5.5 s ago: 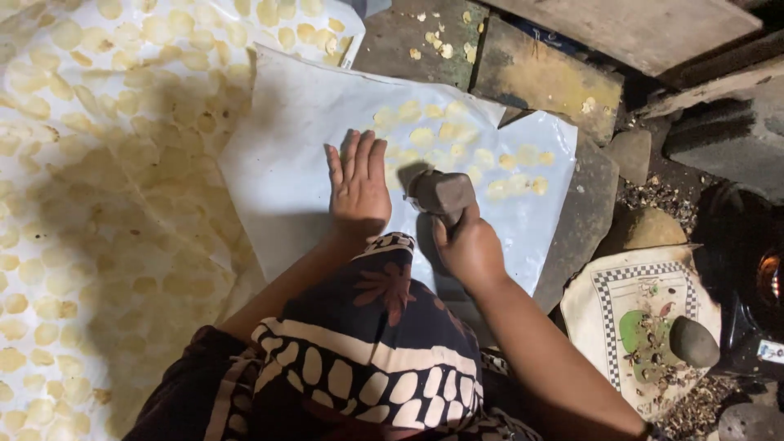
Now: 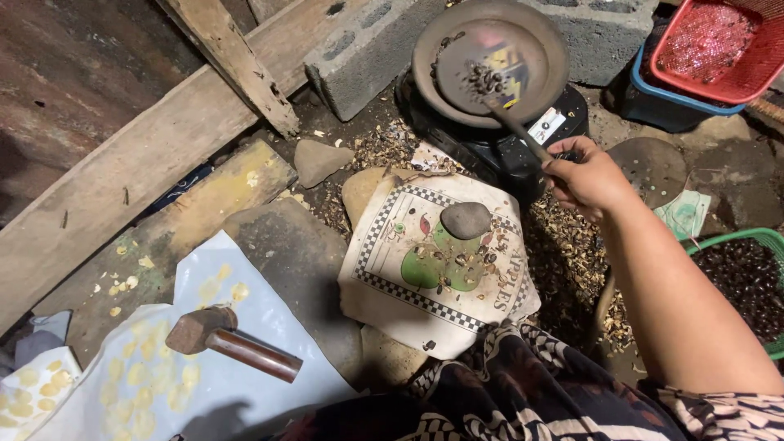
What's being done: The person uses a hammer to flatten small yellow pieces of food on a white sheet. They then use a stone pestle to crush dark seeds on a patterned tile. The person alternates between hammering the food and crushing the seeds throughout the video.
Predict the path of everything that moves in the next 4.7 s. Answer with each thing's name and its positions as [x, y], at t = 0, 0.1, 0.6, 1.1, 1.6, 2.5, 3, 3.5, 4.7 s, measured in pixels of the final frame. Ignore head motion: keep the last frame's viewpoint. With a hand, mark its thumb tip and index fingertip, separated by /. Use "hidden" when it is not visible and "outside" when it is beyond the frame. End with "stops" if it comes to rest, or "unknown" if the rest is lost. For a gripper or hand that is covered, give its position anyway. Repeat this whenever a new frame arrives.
round grey stone pestle: [466, 219] [466, 219] [466, 219] [466, 219] [466, 219] [466, 219] [447, 236] [449, 245] [434, 251]
perforated metal skimmer with wooden handle: [500, 108] [507, 106] [505, 108] [509, 104] [440, 156] [508, 139] stops
right hand: [546, 164]/[552, 153] [548, 162]/[554, 151] [550, 163]/[556, 152] [549, 161]/[556, 150] [540, 224]/[541, 199] [473, 249]/[473, 230] [445, 260]/[445, 225] [439, 255]/[447, 231] [429, 269]/[431, 239]

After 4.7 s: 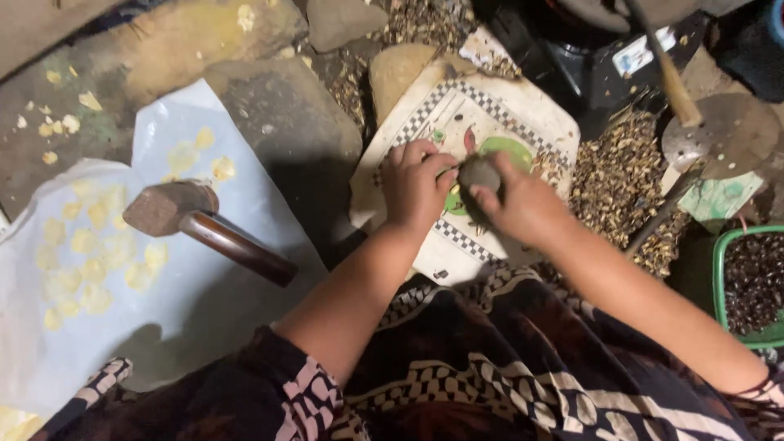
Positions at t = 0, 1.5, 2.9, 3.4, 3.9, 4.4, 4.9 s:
round grey stone pestle: [479, 176] [482, 156] [458, 155] [447, 156] [436, 147] [412, 159] [434, 139]
left hand: [452, 178]/[451, 165] [425, 173]/[426, 158] [415, 171]/[413, 159] [406, 184]/[402, 169] [409, 161]/[407, 137] [398, 183]/[382, 143] [406, 185]/[393, 147]
right hand: [472, 197]/[482, 162] [472, 173]/[488, 149] [448, 178]/[459, 142] [447, 180]/[452, 141] [431, 173]/[442, 144] [411, 182]/[411, 146] [442, 172]/[439, 133]

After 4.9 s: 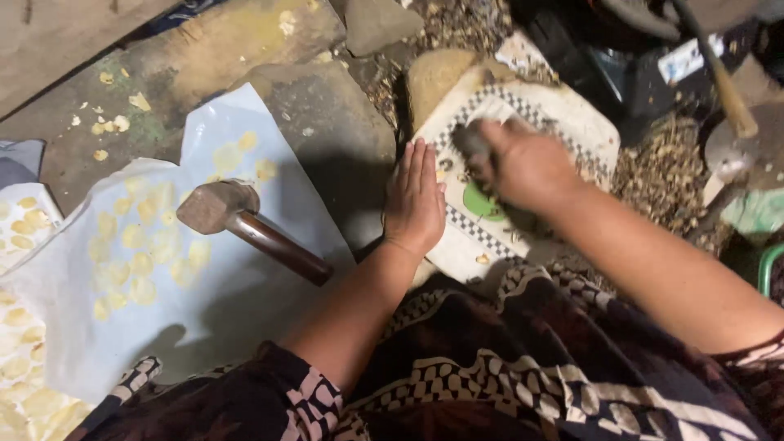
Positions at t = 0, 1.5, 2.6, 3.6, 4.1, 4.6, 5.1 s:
metal hammer with brown handle: [245, 224] [245, 224] [245, 224] [245, 224] [245, 224] [245, 224] [232, 206]
round grey stone pestle: [472, 142] [527, 124] stops
handful of small yellow kernels: hidden hidden hidden [439, 161] [436, 142] [433, 117] hidden
left hand: [440, 187]/[431, 149] [508, 190]/[508, 179] [456, 162]/[446, 193] [448, 141]/[452, 155] [465, 181]/[465, 175] [463, 86]/[471, 103] [191, 199]/[193, 188]
right hand: [481, 175]/[478, 136] [532, 203]/[524, 194] [491, 214]/[494, 193] [535, 185]/[533, 178] [520, 199]/[517, 192] [558, 138]/[546, 121] [236, 231]/[259, 208]

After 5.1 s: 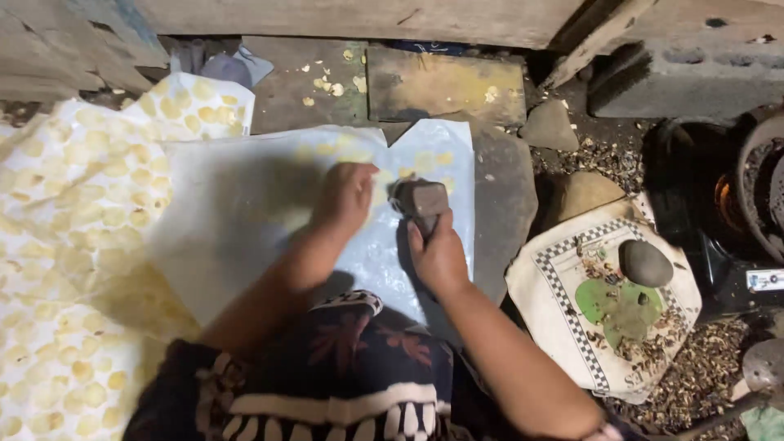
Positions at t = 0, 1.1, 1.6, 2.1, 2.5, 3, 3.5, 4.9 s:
metal hammer with brown handle: [420, 202] [441, 122] [444, 122] [415, 147] [399, 145] [450, 146] [467, 203] [476, 188]
handful of small yellow kernels: hidden hidden hidden hidden hidden hidden [381, 183] [334, 190]
left hand: [369, 177]/[372, 171] [368, 168]/[360, 145] [385, 166]/[381, 164] [337, 166]/[327, 138] [345, 189]/[339, 175] [398, 206]/[400, 200] [388, 186]/[386, 173] [339, 195]/[336, 183]
right hand: [415, 222]/[434, 214] [434, 142]/[454, 143] [429, 140]/[446, 151] [409, 169]/[430, 160] [394, 171]/[416, 161] [442, 164]/[456, 167] [458, 218]/[483, 213] [450, 217]/[477, 217]

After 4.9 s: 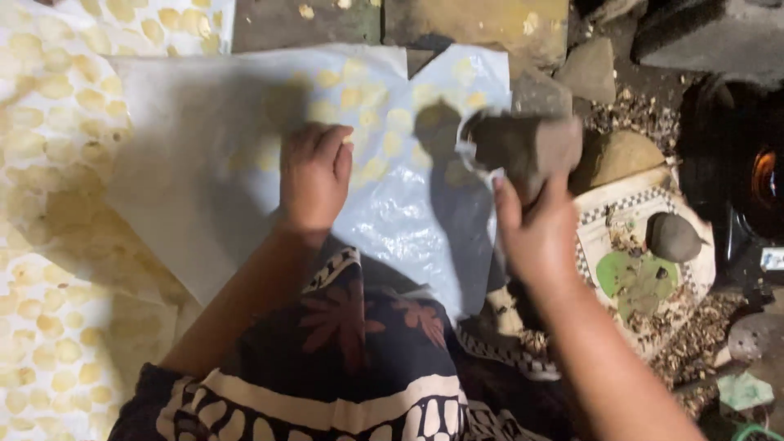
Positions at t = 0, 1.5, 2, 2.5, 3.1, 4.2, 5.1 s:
metal hammer with brown handle: [523, 149] [438, 184] [486, 170] [434, 162] [452, 182] [525, 118] [461, 167]
white plastic sheet with flattened yellow chips: [318, 172] [318, 172] [318, 172] [318, 172] [318, 172] [314, 170] [315, 147]
handful of small yellow kernels: [347, 138] [320, 151] [330, 153] [339, 155] hidden hidden hidden
left hand: [352, 145]/[350, 129] [326, 156]/[318, 146] [385, 163]/[375, 154] [347, 162]/[337, 148] [397, 100]/[403, 90] [318, 154]/[280, 117] [379, 109]/[348, 33]
right hand: [489, 183]/[519, 185] [432, 215]/[463, 215] [465, 198]/[475, 212] [422, 189]/[457, 180] [448, 215]/[474, 214] [511, 141]/[554, 131] [457, 196]/[485, 189]

